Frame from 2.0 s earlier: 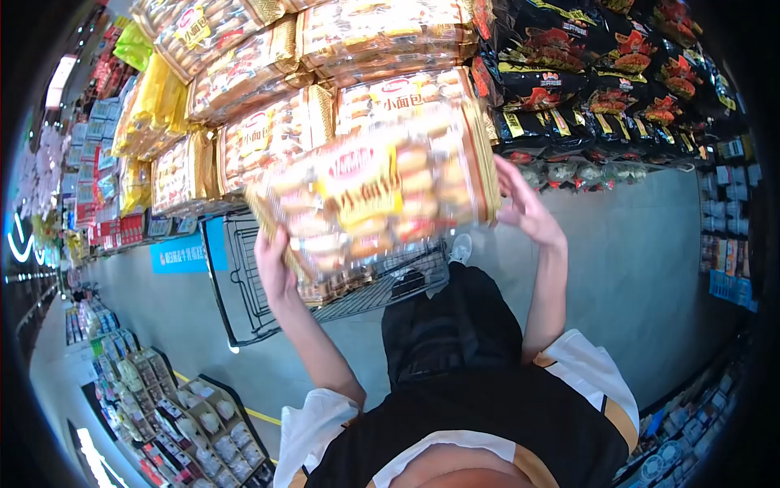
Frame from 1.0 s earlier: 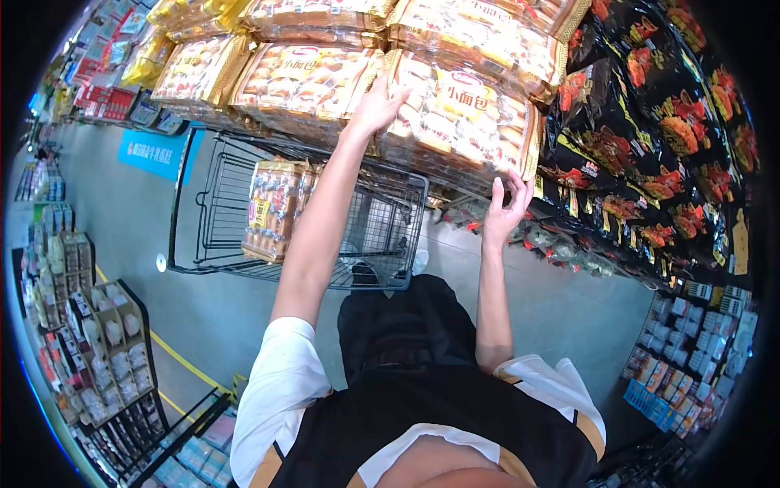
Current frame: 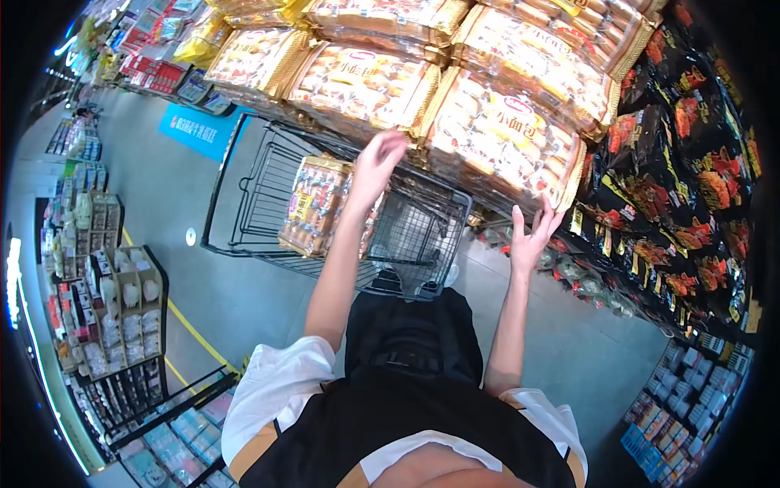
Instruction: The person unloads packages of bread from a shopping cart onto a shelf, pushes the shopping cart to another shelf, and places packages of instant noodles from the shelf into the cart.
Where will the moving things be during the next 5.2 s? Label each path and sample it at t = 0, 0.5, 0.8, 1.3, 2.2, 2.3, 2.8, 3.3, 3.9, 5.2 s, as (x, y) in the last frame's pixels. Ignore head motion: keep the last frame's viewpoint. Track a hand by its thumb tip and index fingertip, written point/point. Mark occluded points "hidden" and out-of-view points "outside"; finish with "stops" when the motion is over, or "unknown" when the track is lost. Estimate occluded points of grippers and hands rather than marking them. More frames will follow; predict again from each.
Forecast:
gold-edged pack of small bread rolls: (314, 205) (314, 205) (314, 205) (314, 205) (314, 205) (314, 205) (314, 205) (317, 203) (294, 211) (398, 70)
left hand: (401, 147)/(401, 135) (277, 256)/(278, 253) (285, 263)/(285, 258) (264, 287)/(265, 278) (240, 235)/(232, 219) (242, 233)/(239, 217) (247, 218)/(247, 222) (247, 215)/(246, 222) stops
right hand: (520, 209)/(545, 195) (466, 262)/(472, 254) (370, 292)/(376, 287) (368, 326)/(375, 322) (310, 306)/(318, 303) (297, 294)/(305, 291) (303, 260)/(313, 255) (305, 247)/(315, 252) (292, 232)/(293, 241) (438, 49)/(445, 52)

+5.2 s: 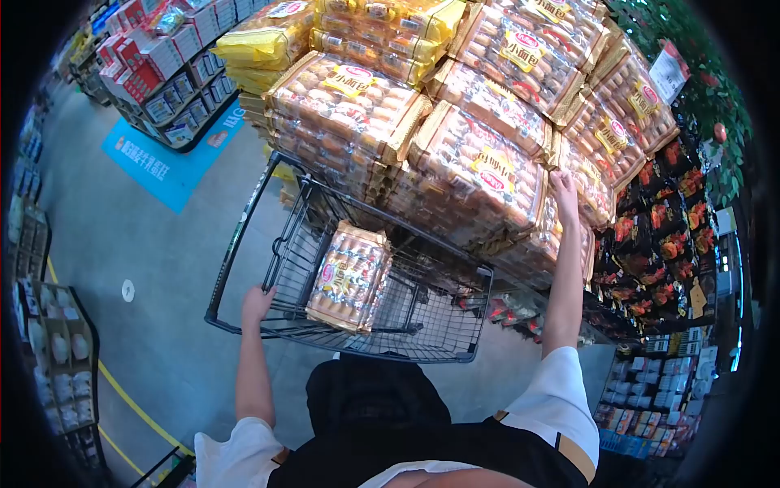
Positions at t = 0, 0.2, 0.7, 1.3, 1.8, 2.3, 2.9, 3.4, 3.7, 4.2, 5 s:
left hand: (274, 288)/(267, 293) (275, 288)/(268, 295) (276, 289)/(270, 294) (278, 286)/(270, 291) (273, 428)/(271, 428) (262, 455)/(259, 456) outside (393, 469)/(389, 476) (357, 443)/(344, 456) (341, 427)/(338, 441) (358, 421)/(366, 443)
right hand: (554, 172)/(552, 173) (538, 200)/(553, 188) (510, 218)/(536, 199) (403, 370)/(406, 368) (378, 453)/(382, 456) outside outside outside/(483, 487) (444, 441)/(436, 441) (430, 414)/(420, 420) (417, 382)/(425, 395)

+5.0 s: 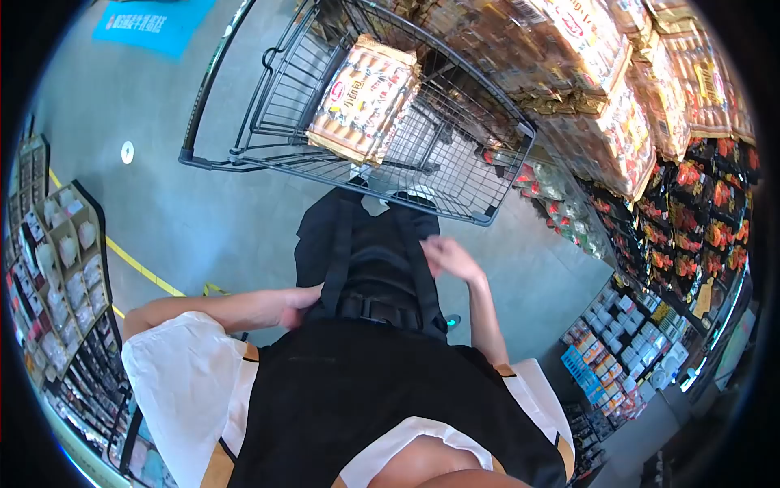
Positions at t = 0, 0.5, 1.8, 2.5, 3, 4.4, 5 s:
gold-edged pack of small bread rolls: (362, 100) (360, 99) (361, 96) (466, 168) (623, 205) (641, 146) (640, 137)
left hand: (344, 285)/(350, 312) (332, 311)/(342, 340) (325, 319)/(330, 344) (421, 312)/(431, 313) (430, 345)/(430, 347) (454, 340)/(454, 335) (487, 339)/(487, 330)
right hand: (423, 242)/(430, 261) (370, 144)/(373, 147) (356, 117)/(366, 113) (478, 232)/(490, 202) (619, 255)/(621, 236) (647, 158)/(626, 143) (450, 223)/(438, 209)

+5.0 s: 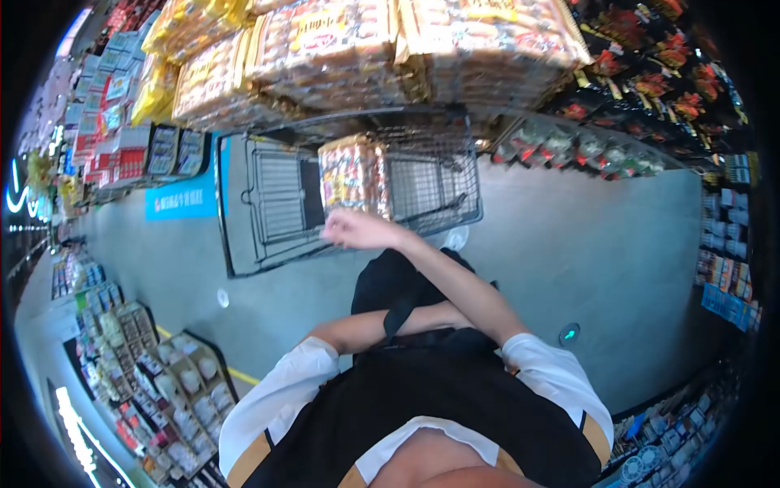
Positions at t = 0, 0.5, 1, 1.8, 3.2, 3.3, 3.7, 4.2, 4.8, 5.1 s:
gold-edged pack of small bread rolls: (350, 177) (350, 177) (350, 177) (341, 183) (296, 187) (302, 185) (274, 130) (197, 65) (188, 73) (186, 88)
left hand: (488, 328)/(493, 319) (454, 321)/(465, 314) (403, 325)/(421, 332) (369, 283)/(378, 282) (272, 258)/(282, 236) (273, 251)/(283, 232) (325, 253)/(319, 246) (337, 257)/(329, 253) stops
right hand: (325, 236)/(332, 231) (323, 237)/(332, 235) (367, 225)/(369, 227) (340, 208)/(361, 201) (299, 212)/(308, 182) (307, 207)/(319, 177) (295, 136)/(311, 110) (192, 74)/(210, 62) (182, 96)/(189, 106) (239, 144)/(245, 153)

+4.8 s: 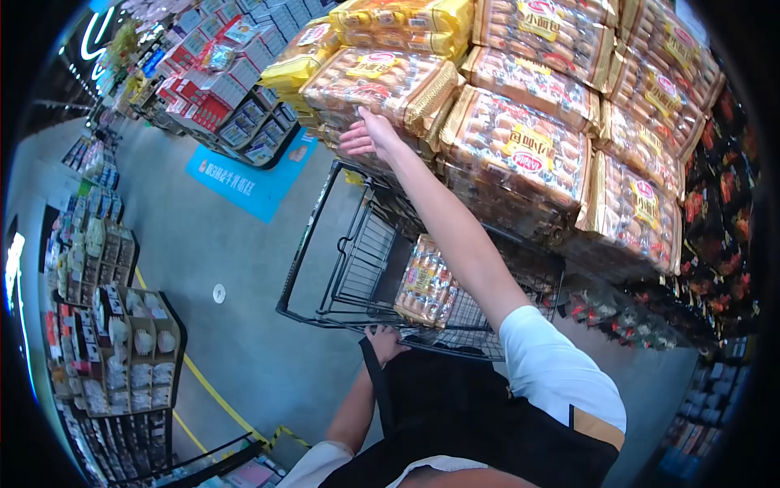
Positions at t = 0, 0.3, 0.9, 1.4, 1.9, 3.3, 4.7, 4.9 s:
gold-edged pack of small bread rolls: (428, 283) (428, 283) (428, 283) (429, 277) (427, 274) (553, 143) (546, 141) (546, 141)
right hand: (364, 106)/(356, 119) (391, 199)/(389, 211) (449, 321)/(450, 324) (434, 310)/(435, 314) (422, 286)/(435, 287) (551, 187)/(546, 181) (443, 371)/(444, 373) (444, 352)/(441, 354)

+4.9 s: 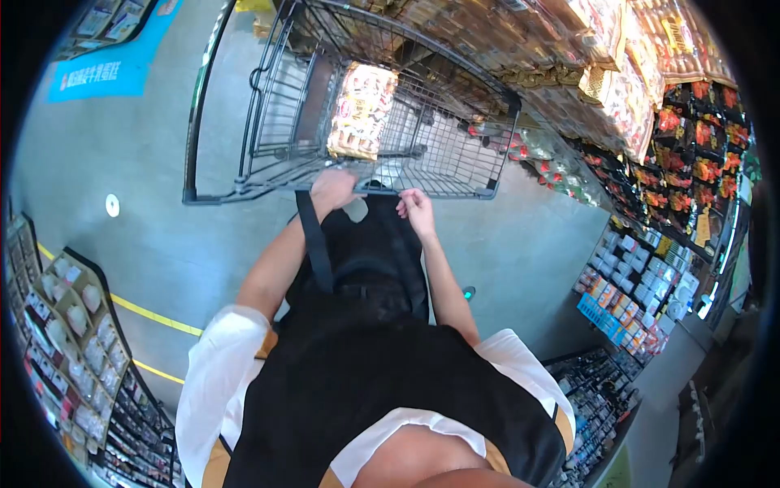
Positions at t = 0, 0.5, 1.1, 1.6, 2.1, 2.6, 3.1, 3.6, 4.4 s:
gold-edged pack of small bread rolls: (362, 111) (362, 111) (363, 109) (360, 102) (449, 185) (514, 247) (506, 286) (558, 247) (655, 137)
left hand: (363, 198)/(351, 185) (369, 192)/(355, 177) (363, 195)/(352, 179) (371, 201)/(353, 181) (406, 204)/(420, 200) (481, 269)/(485, 255) (470, 286)/(472, 270) (522, 232)/(523, 225) (629, 130)/(621, 106)
right hand: (403, 196)/(399, 198) (378, 145)/(387, 153) (376, 147)/(385, 146) (374, 117)/(369, 121) (449, 230)/(442, 235) (499, 305)/(490, 302) (530, 318)/(530, 301) (576, 278)/(579, 268) (649, 181)/(662, 180)

